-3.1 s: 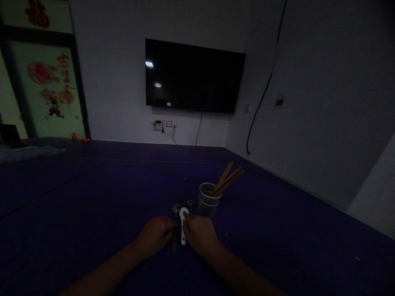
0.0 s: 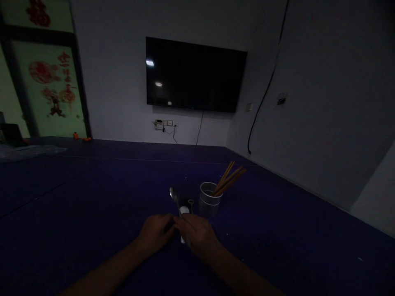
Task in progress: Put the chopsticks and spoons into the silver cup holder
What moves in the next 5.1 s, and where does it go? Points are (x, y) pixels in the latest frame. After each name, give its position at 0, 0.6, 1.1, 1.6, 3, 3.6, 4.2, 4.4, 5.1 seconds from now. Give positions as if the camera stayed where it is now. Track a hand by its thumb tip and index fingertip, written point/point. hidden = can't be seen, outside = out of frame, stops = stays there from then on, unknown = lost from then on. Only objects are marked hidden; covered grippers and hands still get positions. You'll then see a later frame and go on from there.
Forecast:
metal tablespoon: (179, 210) (183, 207) (188, 212) (195, 210) hidden (215, 192) hidden hidden hidden
bunch of wooden chopsticks: (227, 179) (227, 179) (227, 179) (227, 179) (227, 179) (227, 179) (222, 175) (221, 174) (219, 174)
right hand: (178, 227)/(173, 221) (189, 222)/(181, 209) (188, 221)/(182, 213) (193, 216)/(188, 210) (217, 188)/(215, 194) (210, 191)/(213, 194) (210, 188)/(215, 196) (211, 188)/(215, 198) (208, 190)/(214, 201)

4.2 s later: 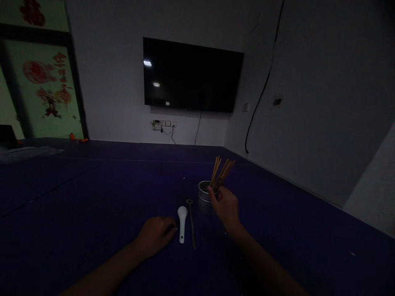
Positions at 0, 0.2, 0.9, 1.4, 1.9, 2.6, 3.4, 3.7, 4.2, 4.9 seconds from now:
right hand: (209, 188)/(214, 195) (209, 187)/(213, 197) (206, 189)/(212, 200) (209, 189)/(212, 201) (211, 190)/(210, 199) (182, 221)/(187, 227) (187, 234)/(179, 230) (187, 234)/(180, 232) (182, 232)/(184, 234) (186, 227)/(182, 226)

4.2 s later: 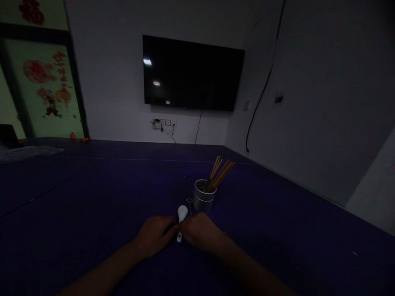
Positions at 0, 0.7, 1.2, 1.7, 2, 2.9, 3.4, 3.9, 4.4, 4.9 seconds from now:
white ceramic spoon: (181, 221) (182, 221) (182, 221) (181, 221) (181, 221) (181, 218) (192, 212) (230, 184) (216, 186) (209, 189)
left hand: (178, 227)/(174, 234) (179, 225)/(175, 233) (177, 223)/(174, 232) (182, 230)/(173, 233) (180, 230)/(174, 232) (174, 228)/(179, 224) (177, 233)/(184, 218) (178, 230)/(184, 222) (179, 231)/(184, 226) (179, 231)/(183, 227)
right hand: (183, 231)/(184, 233) (186, 226)/(182, 225) (185, 224)/(183, 223) (183, 228)/(180, 225) (182, 229)/(179, 224) (182, 225)/(178, 219) (189, 216)/(185, 213) (232, 186)/(224, 181) (220, 186)/(212, 185) (212, 189)/(208, 189)

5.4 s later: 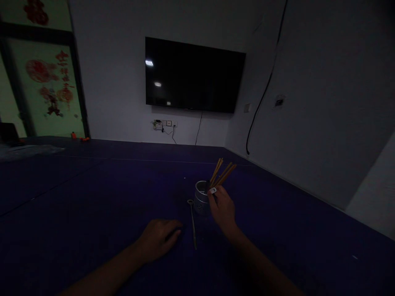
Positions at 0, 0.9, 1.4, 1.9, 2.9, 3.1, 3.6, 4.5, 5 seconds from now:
left hand: (179, 233)/(184, 228) (179, 233)/(183, 233) (179, 233)/(179, 239) (179, 233)/(179, 238) (178, 233)/(177, 240) (179, 233)/(177, 240) stops
right hand: (210, 192)/(207, 195) (200, 207)/(200, 209) (188, 221)/(193, 226) (191, 221)/(194, 225) (190, 222)/(193, 227) stops

